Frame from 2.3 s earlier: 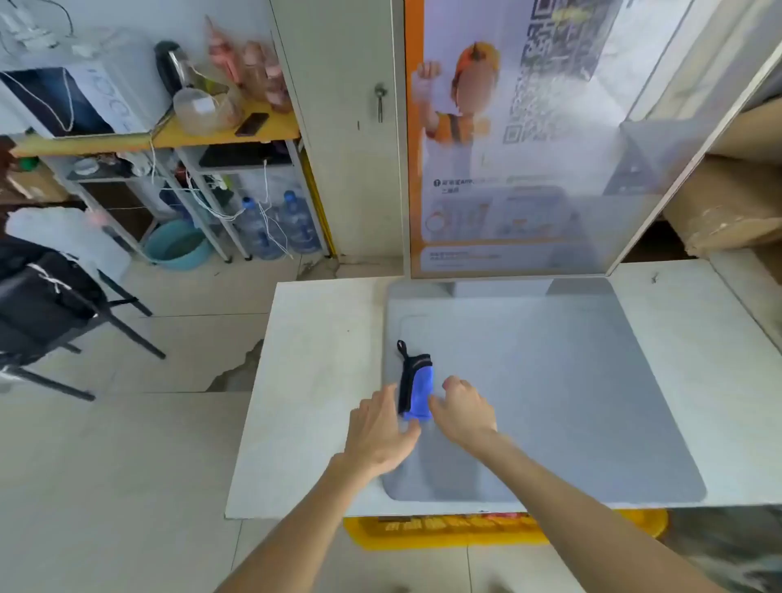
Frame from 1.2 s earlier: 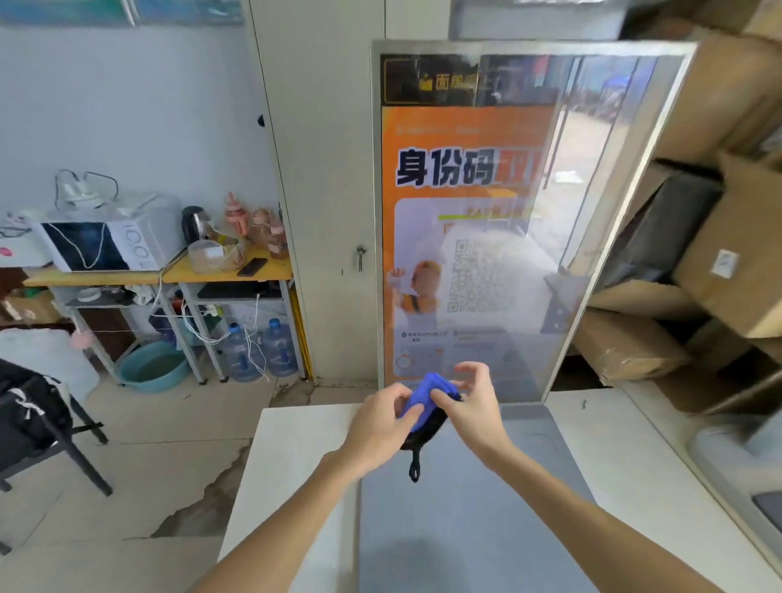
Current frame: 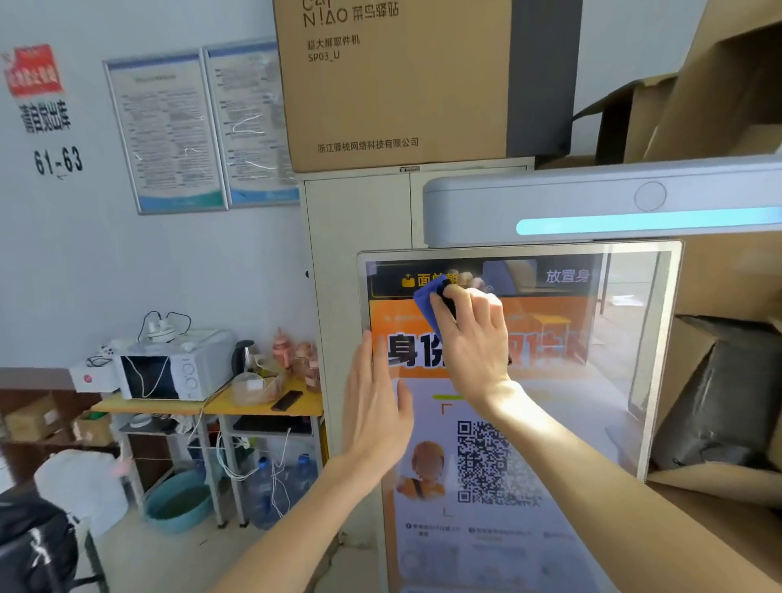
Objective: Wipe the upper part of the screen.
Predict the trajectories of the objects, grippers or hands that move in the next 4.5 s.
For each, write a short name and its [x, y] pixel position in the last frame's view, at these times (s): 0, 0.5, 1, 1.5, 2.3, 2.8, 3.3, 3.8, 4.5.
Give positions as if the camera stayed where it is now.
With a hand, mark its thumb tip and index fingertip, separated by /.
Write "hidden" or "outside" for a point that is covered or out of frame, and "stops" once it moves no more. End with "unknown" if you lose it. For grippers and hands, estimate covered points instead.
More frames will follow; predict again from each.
blue and black cleaning cloth: [431, 300] [402, 279] [399, 272] [375, 293] [403, 268] [431, 267] [465, 263] [476, 257] [499, 291]
left hand: [401, 375]/[376, 329] [404, 381]/[378, 335] [400, 383]/[377, 339] [401, 385]/[372, 344] [410, 386]/[380, 346] [415, 384]/[394, 342] [430, 385]/[413, 341] [440, 384]/[415, 341] [481, 393]/[477, 342]
right hand: [460, 319]/[447, 291] [430, 319]/[415, 275] [434, 308]/[411, 271] [412, 328]/[381, 292] [443, 302]/[409, 264] [468, 302]/[440, 268] [502, 309]/[475, 262] [514, 302]/[486, 254] [545, 335]/[508, 290]

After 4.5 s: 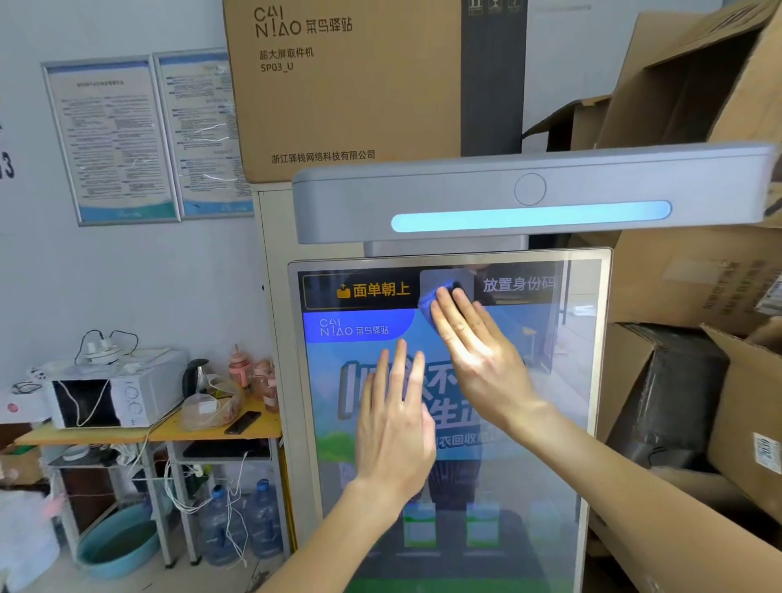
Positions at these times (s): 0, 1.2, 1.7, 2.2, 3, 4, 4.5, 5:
blue and black cleaning cloth: [436, 301] [508, 293] [530, 295] [571, 285] [577, 284] [536, 308] [521, 302] [495, 294]
right hand: [483, 345]/[445, 299] [532, 349]/[519, 292] [556, 346]/[544, 292] [585, 336]/[583, 281] [581, 340]/[588, 282] [555, 360]/[546, 309] [549, 362]/[533, 303] [523, 355]/[507, 294]

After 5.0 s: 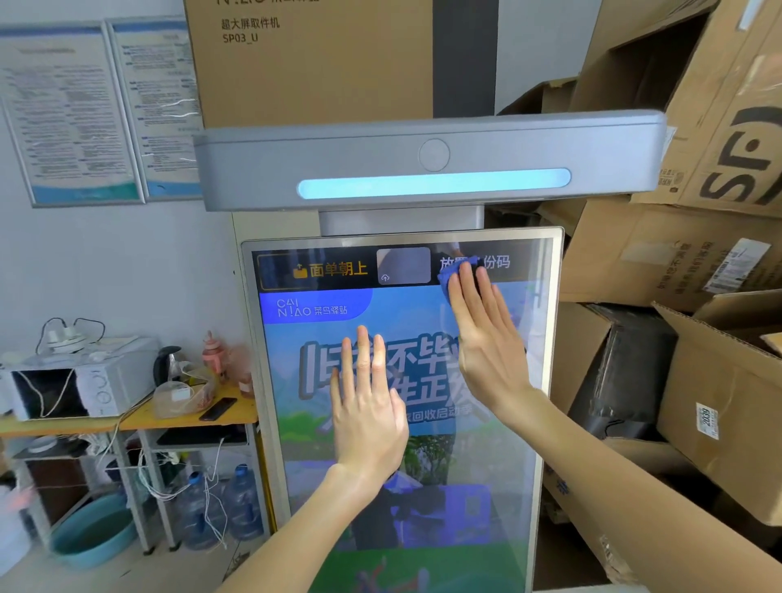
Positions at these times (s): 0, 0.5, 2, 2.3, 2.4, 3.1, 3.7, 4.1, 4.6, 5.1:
blue and black cleaning cloth: [455, 274] [430, 281] [343, 277] [327, 313] [316, 295] [266, 289] [255, 353] [262, 340] [288, 336] [306, 335]
left hand: [390, 393]/[371, 340] [387, 394]/[372, 341] [285, 371]/[253, 344] [247, 367]/[256, 365] [239, 367]/[258, 370] [227, 368]/[271, 373] [224, 368]/[278, 373] [227, 372]/[277, 379] [231, 372]/[279, 378] [241, 373]/[253, 376]
right hand: [481, 334]/[465, 273] [469, 337]/[439, 278] [382, 333]/[351, 280] [368, 360]/[326, 317] [359, 344]/[320, 297] [309, 341]/[270, 293] [297, 391]/[258, 356] [302, 379]/[266, 340] [328, 382]/[293, 335] [337, 377]/[311, 336]

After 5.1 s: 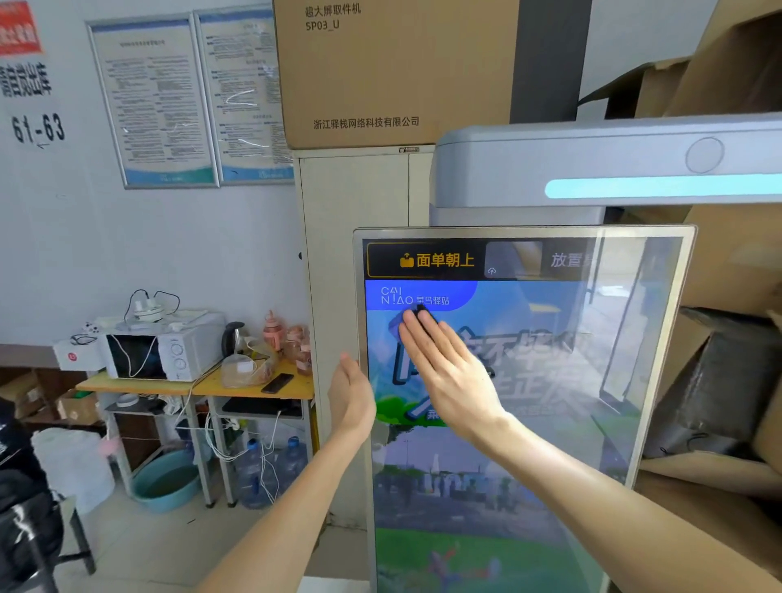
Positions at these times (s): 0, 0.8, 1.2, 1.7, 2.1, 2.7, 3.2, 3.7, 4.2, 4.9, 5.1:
blue and black cleaning cloth: [407, 322] [452, 344] [451, 370] [472, 365] [492, 344] [507, 374] [526, 377] [550, 367] [580, 372] [631, 355] [639, 330]
left hand: [343, 353]/[346, 357] [353, 354]/[353, 352] [361, 355]/[374, 372] [372, 370]/[357, 363] [451, 409]/[444, 369] [466, 422]/[457, 369] [470, 425]/[459, 371] [468, 427]/[456, 374] [465, 428]/[452, 374] [464, 432]/[455, 374] [456, 430]/[451, 376]
right hand: [436, 364]/[412, 323] [491, 381]/[454, 342] [491, 406]/[451, 372] [515, 403]/[474, 366] [547, 386]/[499, 346] [563, 409]/[512, 376] [587, 419]/[535, 381] [602, 412]/[566, 366] [624, 421]/[592, 374] [629, 408]/[643, 355] [642, 385]/[653, 327]

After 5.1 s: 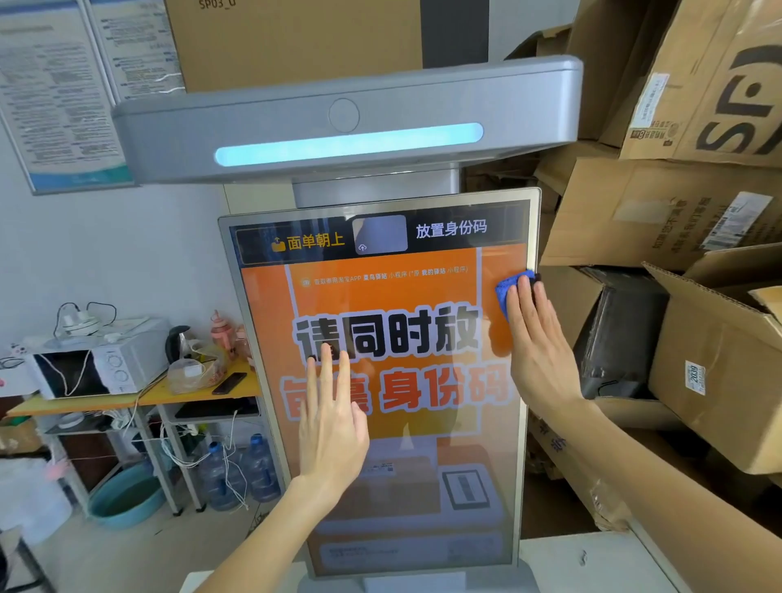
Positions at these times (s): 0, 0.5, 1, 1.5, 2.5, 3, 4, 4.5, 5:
blue and black cleaning cloth: [512, 291] [506, 365] [485, 381] [469, 405] [407, 392] [377, 378] [322, 365] [298, 376] [287, 396]
left hand: [352, 406]/[340, 355] [294, 423]/[260, 396] [265, 403]/[264, 398] [258, 406]/[254, 405] [255, 410]/[254, 408] [255, 410]/[257, 408] [256, 412]/[269, 401] [248, 410]/[282, 404] [249, 410]/[275, 403]
right hand: [521, 342]/[519, 287] [514, 418]/[511, 366] [516, 422]/[498, 379] [512, 441]/[475, 401] [456, 428]/[412, 392] [426, 410]/[384, 378] [366, 397]/[331, 366] [336, 407]/[305, 373] [320, 423]/[293, 395]

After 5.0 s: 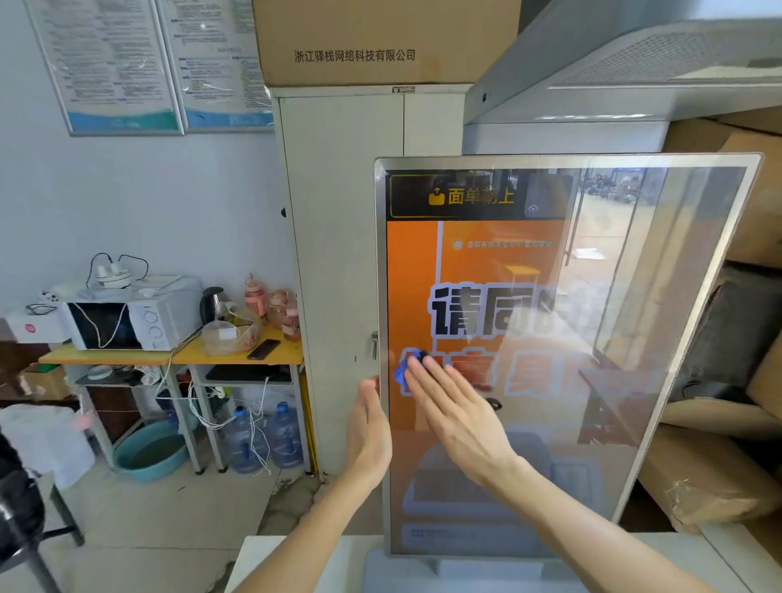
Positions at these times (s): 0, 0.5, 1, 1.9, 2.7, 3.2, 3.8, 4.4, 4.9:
blue and black cleaning cloth: [408, 368] [384, 410] [382, 410] [428, 412] [461, 418] [494, 407] [520, 417] [533, 432] [555, 427]
left hand: [367, 380]/[380, 374] [344, 399]/[385, 401] [357, 420]/[386, 415] [381, 451]/[380, 434] [436, 484]/[402, 437] [471, 513]/[465, 446] [483, 508]/[476, 442] [504, 517]/[502, 448] [539, 509]/[540, 443]
right hand: [446, 401]/[414, 367] [429, 444]/[388, 412] [420, 445]/[388, 412] [469, 438]/[435, 407] [508, 448]/[467, 418] [550, 436]/[500, 406] [578, 452]/[526, 417] [594, 463]/[540, 431] [611, 458]/[562, 427]

